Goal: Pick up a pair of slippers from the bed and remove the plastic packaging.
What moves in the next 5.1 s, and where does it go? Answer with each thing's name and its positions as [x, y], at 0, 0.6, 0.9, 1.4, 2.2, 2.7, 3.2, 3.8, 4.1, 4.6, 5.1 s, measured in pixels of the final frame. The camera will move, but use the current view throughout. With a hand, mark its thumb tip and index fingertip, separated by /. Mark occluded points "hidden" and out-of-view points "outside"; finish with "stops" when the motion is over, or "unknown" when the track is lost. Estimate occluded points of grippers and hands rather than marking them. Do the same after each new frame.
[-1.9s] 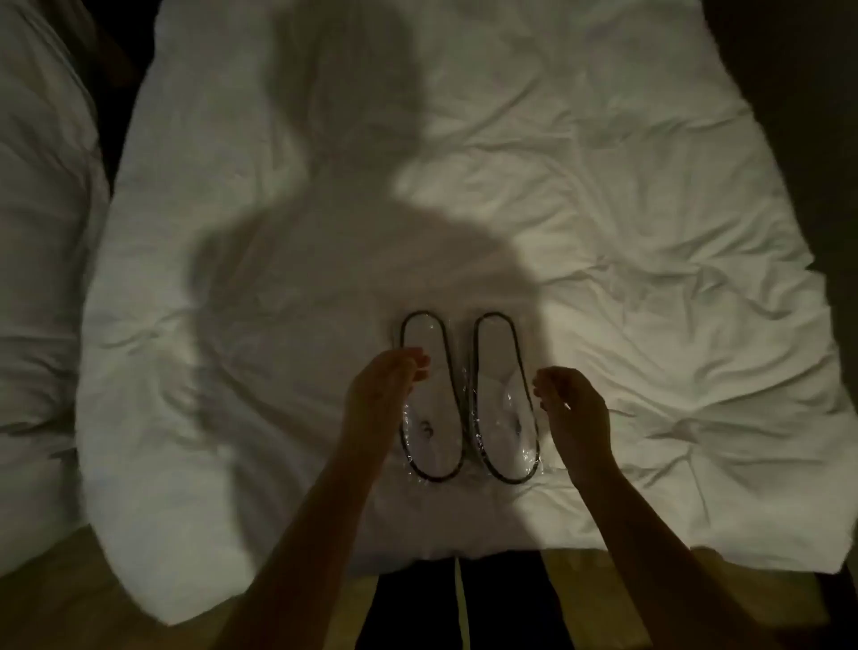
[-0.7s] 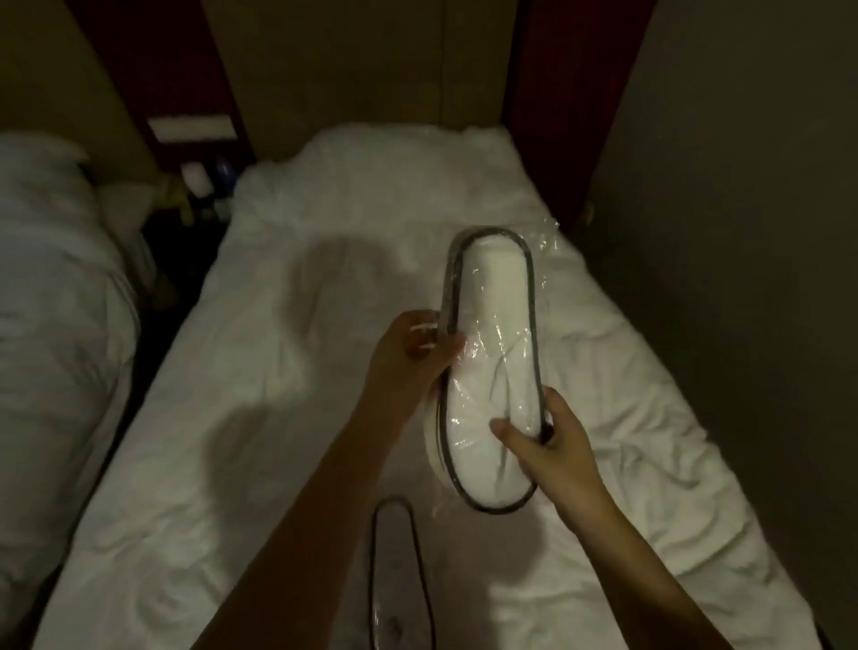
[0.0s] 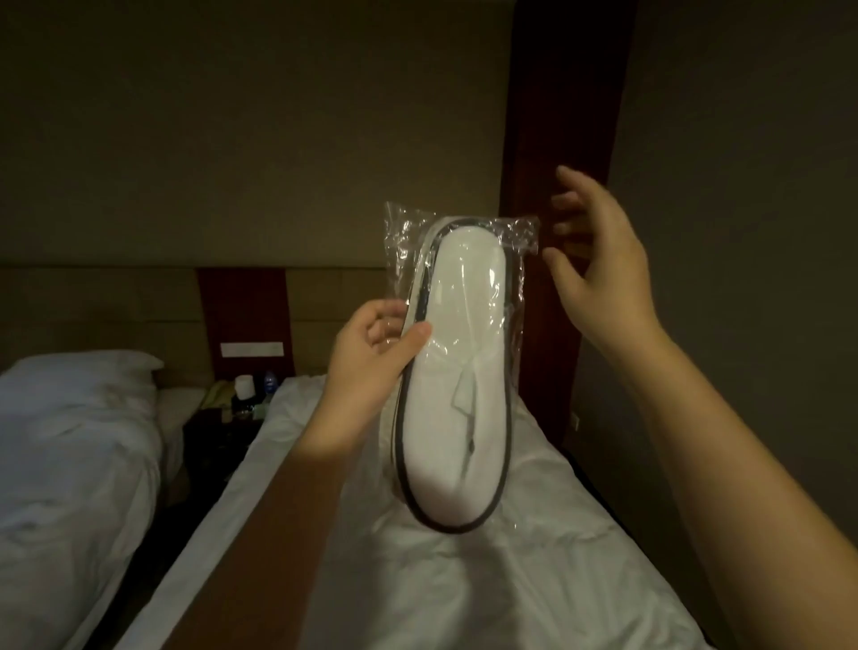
plain white slipper pair with dark trim: [456, 375] [457, 401] [460, 399] [456, 436] [461, 431] [468, 331] [432, 476] outside outside [521, 642] [454, 640]
clear plastic slipper bag: [454, 369] [454, 392] [460, 388] [453, 426] [454, 420] [462, 327] [432, 468] outside outside outside [455, 622]
left hand: [427, 323]/[414, 304] [426, 337]/[420, 314] [433, 349]/[428, 321] [434, 370]/[434, 344] [444, 391]/[436, 357] [363, 350]/[318, 311] [349, 466]/[334, 450] outside/[319, 633] outside outside outside
right hand: [544, 252]/[558, 178] [539, 271]/[512, 238] [584, 205]/[563, 200] [512, 251]/[505, 246] [506, 337]/[506, 313] [584, 257]/[575, 256] [521, 432]/[518, 426] outside outside [604, 636]/[589, 627] [538, 623]/[524, 619]

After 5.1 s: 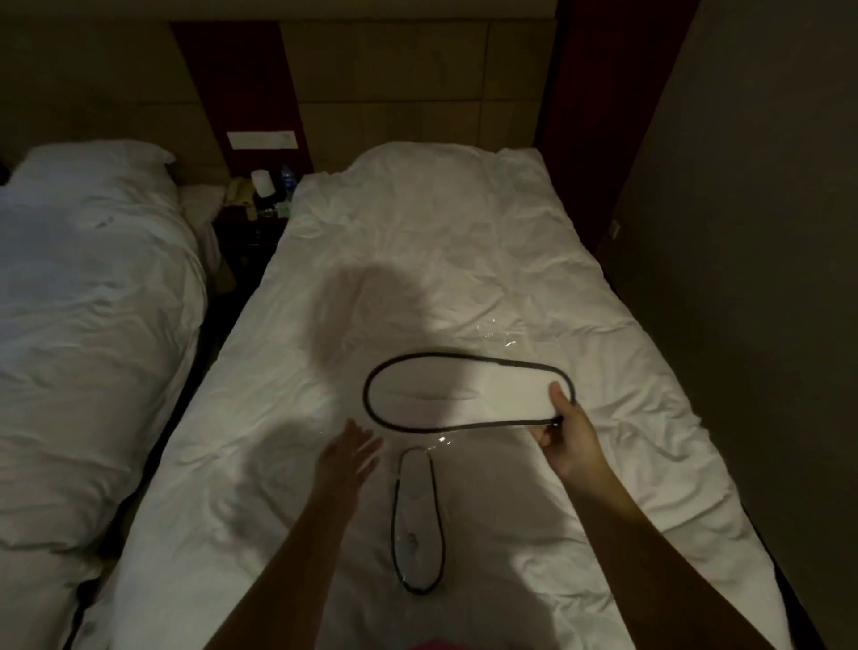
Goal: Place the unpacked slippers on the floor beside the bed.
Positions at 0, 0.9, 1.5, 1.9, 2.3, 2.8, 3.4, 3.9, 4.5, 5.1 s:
plain white slipper pair with dark trim: [468, 393] [477, 437] [482, 492] [499, 501] [501, 506] [657, 516] outside outside outside [815, 505]
left hand: [350, 427]/[365, 426] [405, 447]/[407, 440] [459, 552]/[458, 548] [464, 543]/[453, 542] [479, 514]/[469, 503] [618, 504]/[616, 503] outside outside outside [793, 507]/[783, 512]
right hand: [548, 385]/[535, 382] [577, 444]/[546, 458] [496, 499]/[500, 494] [510, 507]/[510, 511] [513, 511]/[512, 510] [679, 517]/[663, 528] outside outside outside [851, 521]/[851, 515]

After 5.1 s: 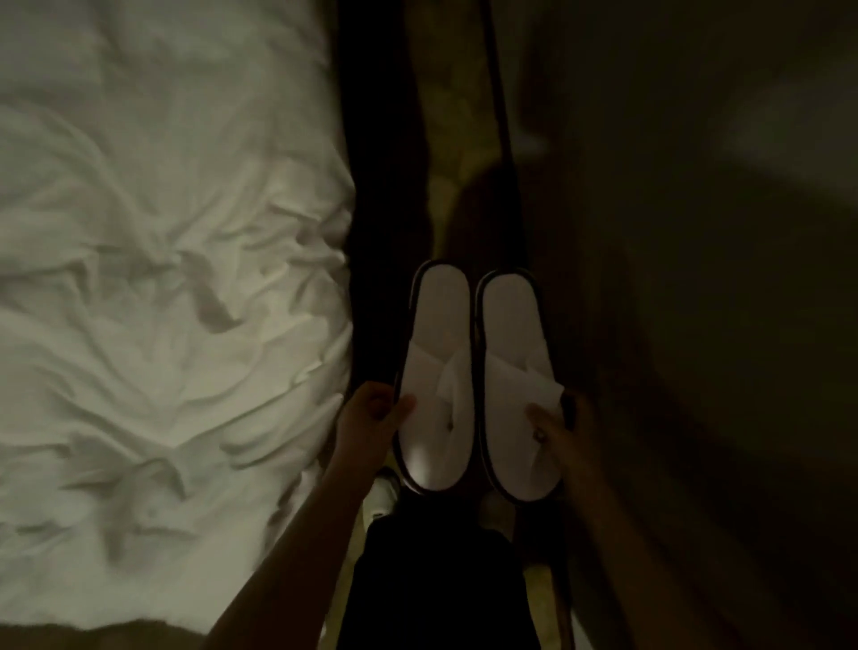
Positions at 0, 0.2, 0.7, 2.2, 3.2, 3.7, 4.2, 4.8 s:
plain white slipper pair with dark trim: [479, 382] [464, 410] [442, 407] [428, 401] hidden hidden hidden hidden
left hand: [410, 396]/[398, 402] [411, 419]/[403, 417] [408, 420]/[400, 416] [408, 361]/[413, 360] unknown
right hand: [526, 403]/[553, 385] [502, 423]/[522, 411] [468, 416]/[487, 405] [463, 355]/[473, 351] unknown

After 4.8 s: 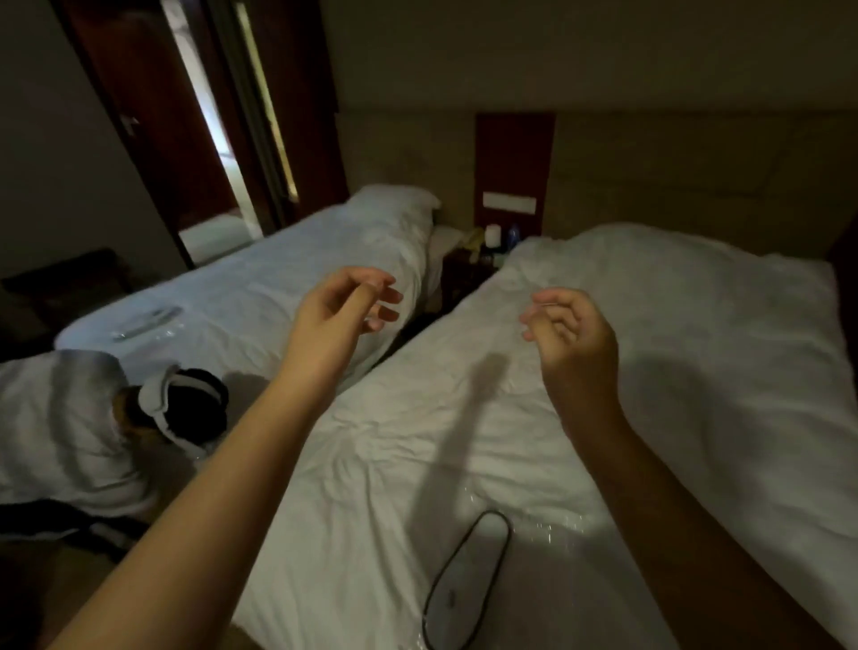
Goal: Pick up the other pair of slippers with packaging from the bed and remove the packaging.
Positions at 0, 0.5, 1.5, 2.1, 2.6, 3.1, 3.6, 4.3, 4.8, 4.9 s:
white slipper pair with logo: [466, 583] [466, 583] [490, 483] [504, 105] [459, 65] [470, 97] [461, 123] [520, 55] [634, 88] [607, 116]
clear plastic slipper bag: [466, 583] [466, 583] [491, 481] [500, 91] [446, 34] [451, 54] [441, 73] [500, 27] [501, 144] [489, 157]
left hand: [375, 280]/[394, 286] [450, 487]/[453, 487] [477, 492]/[474, 482] [489, 95]/[504, 81] [445, 57]/[469, 22] [453, 79]/[483, 53] [427, 122]/[459, 96] [384, 128]/[398, 124] [389, 133]/[377, 91] [402, 104]/[406, 74]
right hand: [530, 308]/[530, 297] [510, 502]/[510, 495] [532, 502]/[539, 499] [614, 94]/[615, 74] outside outside outside outside outside outside

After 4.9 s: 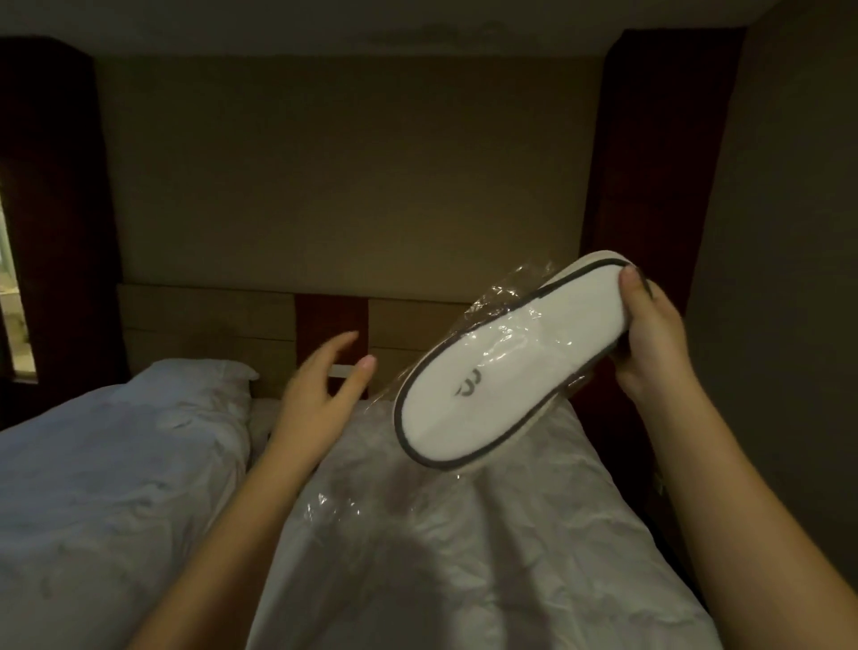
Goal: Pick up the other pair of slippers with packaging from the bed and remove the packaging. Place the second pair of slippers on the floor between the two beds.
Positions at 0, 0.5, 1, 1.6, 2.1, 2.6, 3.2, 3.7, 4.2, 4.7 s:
white slipper pair with logo: [512, 363] [528, 356] [495, 366] [469, 496] outside outside outside outside outside outside
clear plastic slipper bag: [442, 394] [429, 413] [431, 456] outside outside outside stops
left hand: [370, 358]/[359, 329] [419, 408]/[413, 384] [447, 387]/[444, 372] [436, 528]/[436, 527] outside outside outside [378, 639]/[378, 625] outside outside
right hand: [624, 268]/[612, 268] [636, 265]/[627, 267] [512, 318]/[520, 304] [466, 477]/[481, 451] outside/[518, 640] outside outside [419, 604]/[395, 619] outside outside

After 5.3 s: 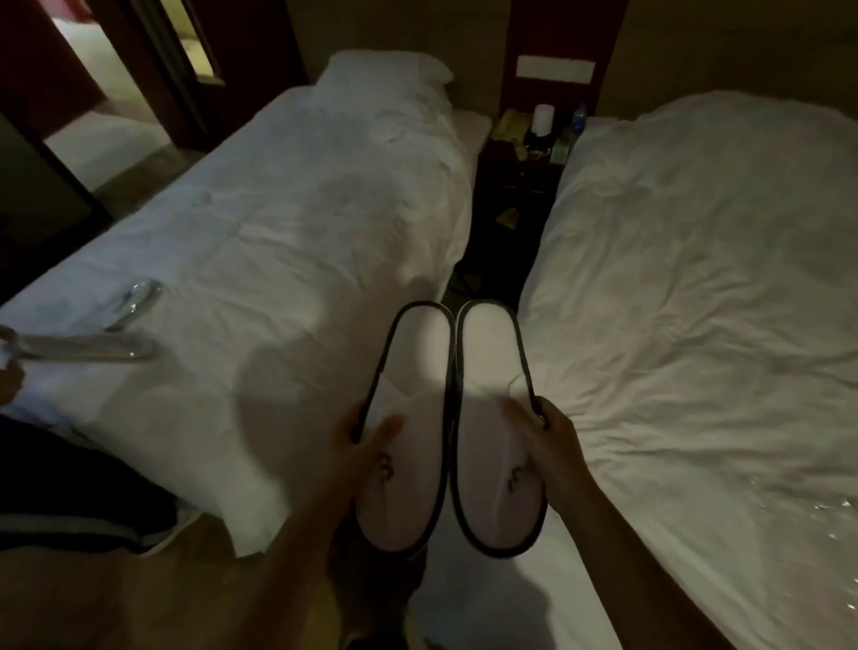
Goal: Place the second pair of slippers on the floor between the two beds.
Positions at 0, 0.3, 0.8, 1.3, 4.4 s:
white slipper pair with logo: [452, 429] [387, 417] [358, 476] [380, 516] [435, 520]
left hand: [402, 419]/[398, 409] [334, 394]/[344, 392] [321, 456]/[323, 457] [344, 501]/[346, 506] [410, 504]/[406, 499]
right hand: [502, 400]/[505, 415] [434, 401]/[436, 412] [396, 477]/[392, 477] [404, 523]/[414, 521] [450, 528]/[459, 539]

